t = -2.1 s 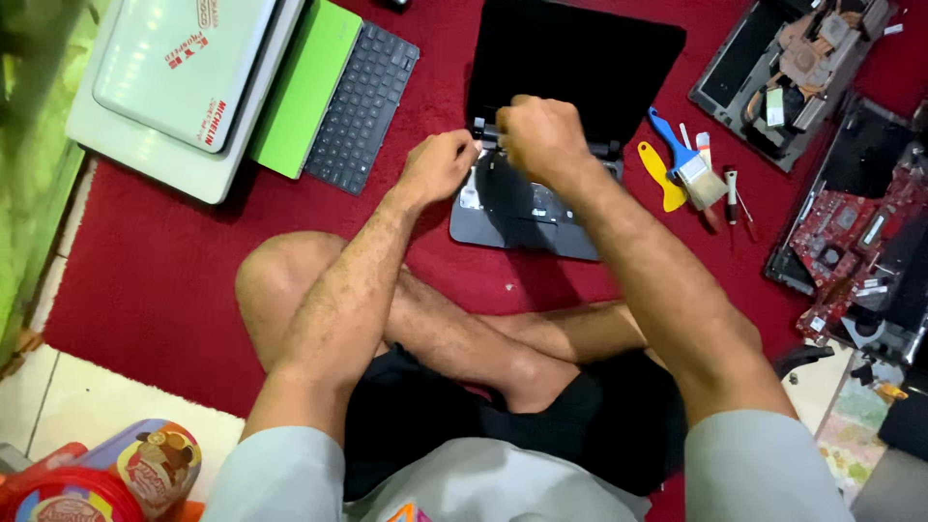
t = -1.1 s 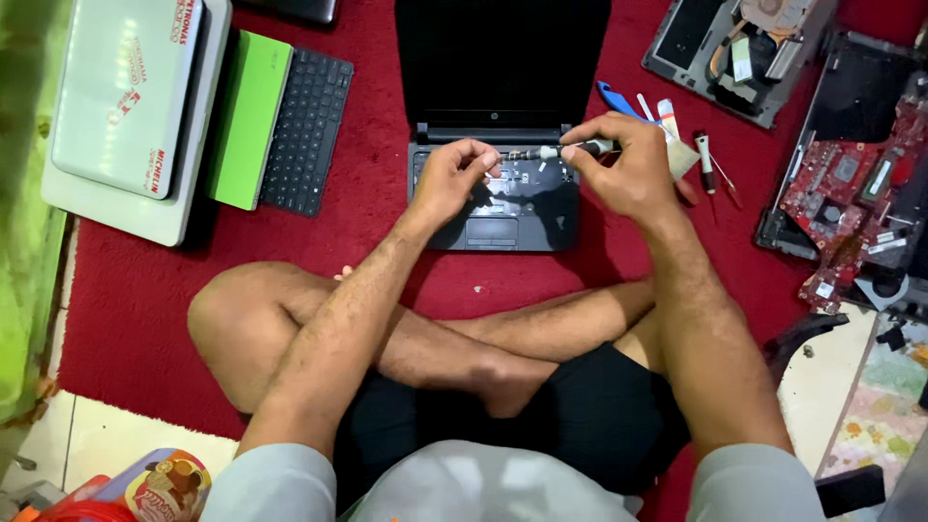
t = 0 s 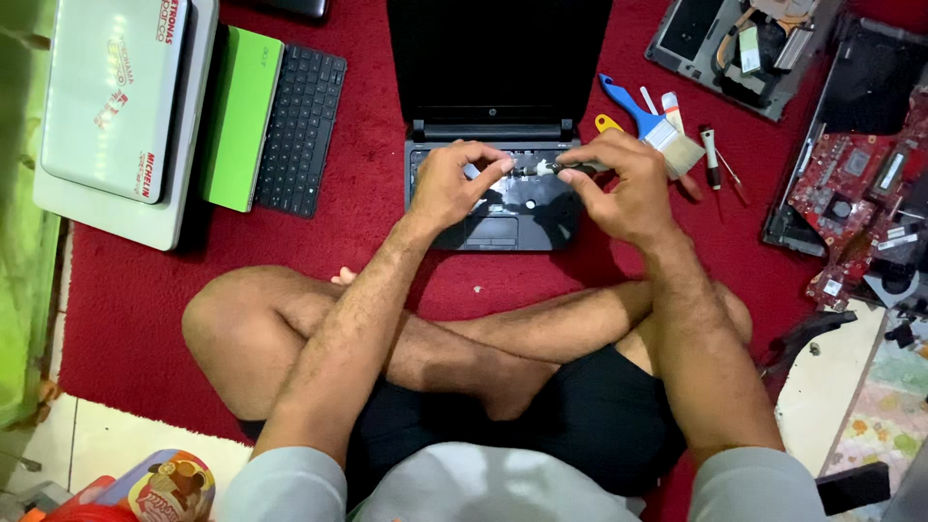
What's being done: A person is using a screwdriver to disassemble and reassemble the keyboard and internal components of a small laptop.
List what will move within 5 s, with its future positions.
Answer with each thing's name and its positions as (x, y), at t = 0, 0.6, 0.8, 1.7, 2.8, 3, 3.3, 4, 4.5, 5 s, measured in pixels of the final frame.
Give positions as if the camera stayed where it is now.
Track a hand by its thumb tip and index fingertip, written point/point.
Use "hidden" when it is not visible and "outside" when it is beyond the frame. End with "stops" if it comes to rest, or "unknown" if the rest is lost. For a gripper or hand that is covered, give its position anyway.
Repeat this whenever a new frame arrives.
black and silver screwdriver: (554, 168) (549, 162) (544, 165) (560, 151) (512, 149) (501, 148) (501, 149) (500, 150) (500, 151) (497, 162)
left hand: (509, 163)/(509, 156) (501, 148)/(503, 147) (502, 148)/(505, 153) (493, 143)/(496, 139) (480, 181)/(508, 138) (476, 166)/(499, 132) (379, 80)/(368, 61) (368, 164)/(365, 159) (383, 125)/(382, 120) (435, 165)/(442, 182)
right hand: (560, 166)/(557, 156) (556, 161)/(558, 151) (552, 165)/(550, 159) (574, 151)/(576, 139) (513, 149)/(521, 146) (507, 155)/(503, 144) (487, 141)/(501, 136) (505, 153)/(494, 128) (502, 157)/(477, 113) (500, 151)/(495, 139)

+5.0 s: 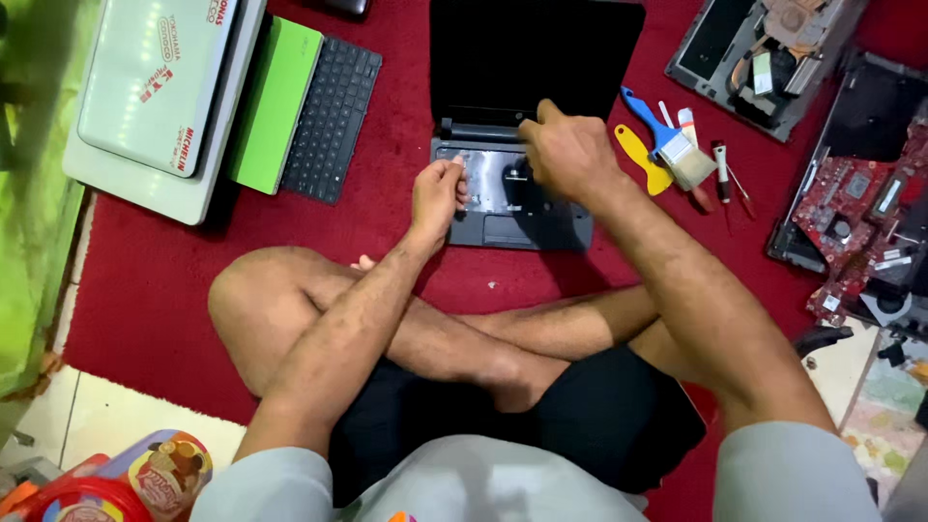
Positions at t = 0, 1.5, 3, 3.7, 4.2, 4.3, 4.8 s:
black and silver screwdriver: (525, 160) (550, 171) hidden (512, 182) (511, 186) (513, 185) (508, 179)
left hand: (461, 160)/(466, 177) (498, 180)/(502, 178) (421, 129)/(428, 126) (405, 155)/(399, 158) (384, 126)/(382, 129) (386, 121)/(385, 128) (491, 176)/(500, 173)
right hand: (528, 149)/(524, 137) (561, 172)/(559, 158) (507, 186)/(505, 176) (514, 188)/(497, 160) (513, 187)/(510, 174) (512, 192)/(498, 169) (513, 184)/(508, 175)

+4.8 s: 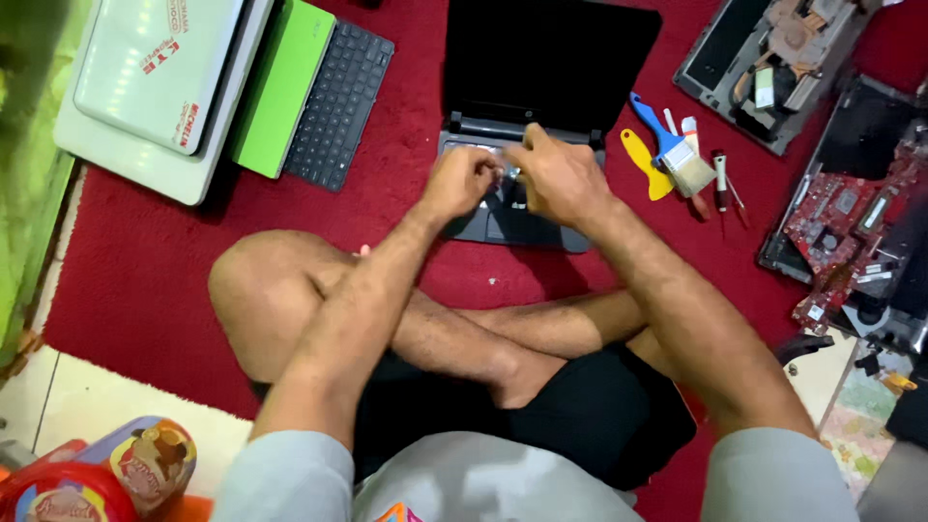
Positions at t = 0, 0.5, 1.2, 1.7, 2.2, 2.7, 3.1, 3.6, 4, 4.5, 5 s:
black and silver screwdriver: (512, 173) (514, 175) (507, 178) (516, 180) (514, 177) (514, 176) (534, 174) (570, 174) (587, 173) (580, 172) (575, 172)
left hand: (492, 170)/(501, 168) (498, 177)/(499, 172) (498, 180)/(499, 174) (501, 181)/(504, 176) (501, 179)/(504, 174) (503, 178)/(505, 173) (500, 176)/(504, 170) (508, 169)/(510, 162) (513, 152)/(513, 145) (522, 163)/(519, 151) (518, 158)/(517, 146)
right hand: (516, 177)/(512, 169) (512, 176)/(521, 173) (509, 181)/(510, 171) (521, 181)/(530, 182) (516, 182)/(521, 175) (522, 180)/(528, 174) (540, 179)/(538, 172) (585, 168)/(586, 163) (608, 164)/(607, 165) (598, 161)/(598, 162) (592, 163)/(594, 164)

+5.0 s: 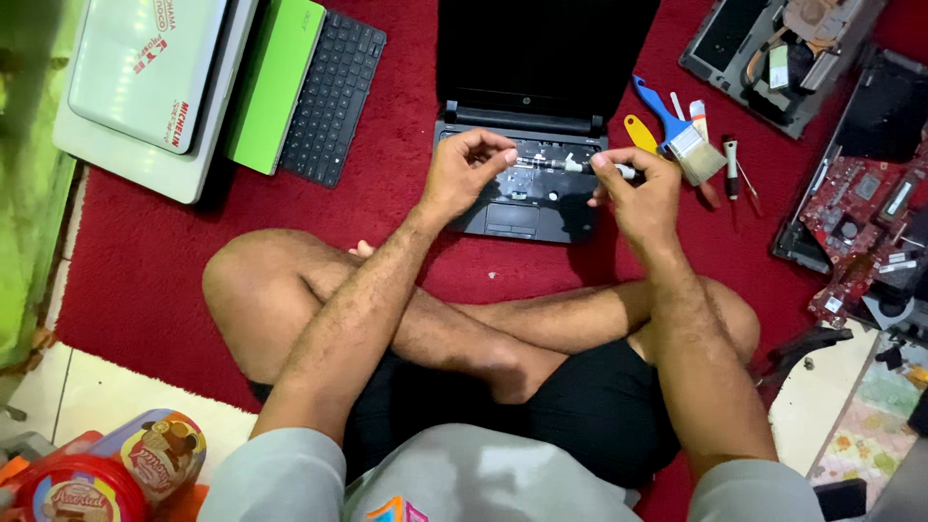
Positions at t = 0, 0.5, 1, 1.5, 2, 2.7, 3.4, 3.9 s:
black and silver screwdriver: (577, 167) (579, 171) (568, 174) (566, 172) (542, 175) (514, 174) (515, 168) (521, 168)
left hand: (517, 154)/(516, 141) (382, 149)/(382, 148) (514, 173)/(521, 166) (508, 173)/(513, 166) (511, 191)/(514, 182) (465, 134)/(473, 125) (401, 142)/(394, 138) (407, 144)/(399, 142)
right hand: (595, 156)/(597, 157) (600, 162)/(603, 162) (576, 173)/(584, 162) (576, 168)/(584, 161) (550, 175)/(553, 166) (510, 173)/(510, 156) (516, 176)/(507, 155) (525, 175)/(511, 150)

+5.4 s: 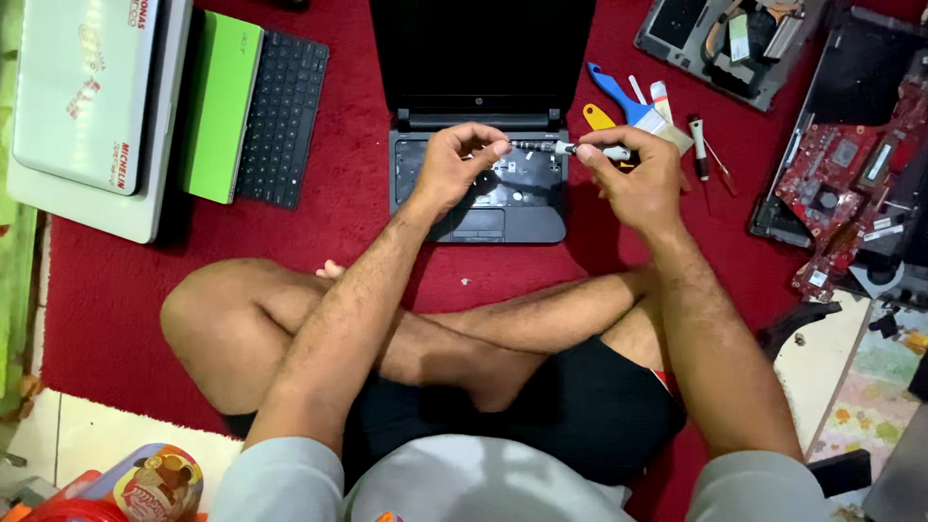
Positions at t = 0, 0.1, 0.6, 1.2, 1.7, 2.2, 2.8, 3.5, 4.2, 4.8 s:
black and silver screwdriver: (568, 148) (569, 150) (582, 136) (570, 132) (552, 125) (558, 119) (559, 116) (557, 121) (563, 123) (551, 115)
left hand: (511, 145)/(507, 135) (513, 147)/(510, 136) (521, 182)/(512, 133) (516, 184)/(513, 148) (507, 176)/(506, 145) (348, 123)/(350, 119) (371, 154)/(372, 136) (362, 141)/(358, 139) (360, 143)/(356, 138) (350, 127)/(345, 138)
right hand: (579, 148)/(584, 138) (580, 150)/(584, 139) (583, 133)/(594, 123) (569, 129)/(579, 124) (552, 125)/(561, 116) (560, 122)/(564, 112) (566, 128)/(552, 98) (557, 131)/(540, 87) (566, 125)/(571, 112) (555, 120)/(554, 99)

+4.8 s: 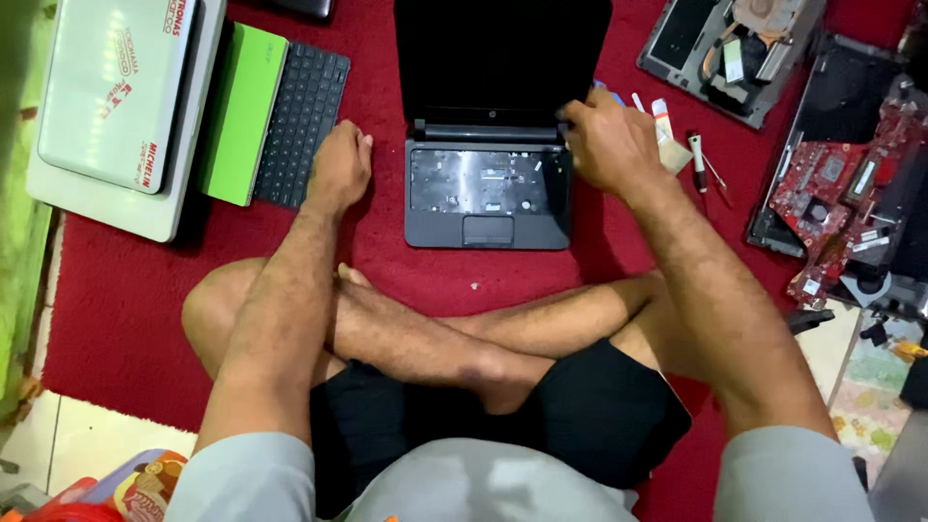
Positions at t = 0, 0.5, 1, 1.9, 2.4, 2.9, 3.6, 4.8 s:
black and silver screwdriver: (563, 128) (561, 137) (574, 144) (586, 180) (590, 180) (581, 181) (572, 170) (563, 159)
left hand: (367, 136)/(362, 146) (465, 152)/(471, 149) (532, 183)/(538, 181) (544, 193)/(544, 185) (547, 195)/(550, 189) (555, 200)/(545, 166) (552, 202)/(534, 150) (377, 148)/(374, 147)
right hand: (566, 132)/(564, 112) (560, 132)/(569, 121) (573, 148)/(560, 99) (592, 181)/(591, 168) (595, 188)/(593, 174) (590, 184)/(586, 175) (576, 167)/(581, 167) (562, 158)/(572, 156)

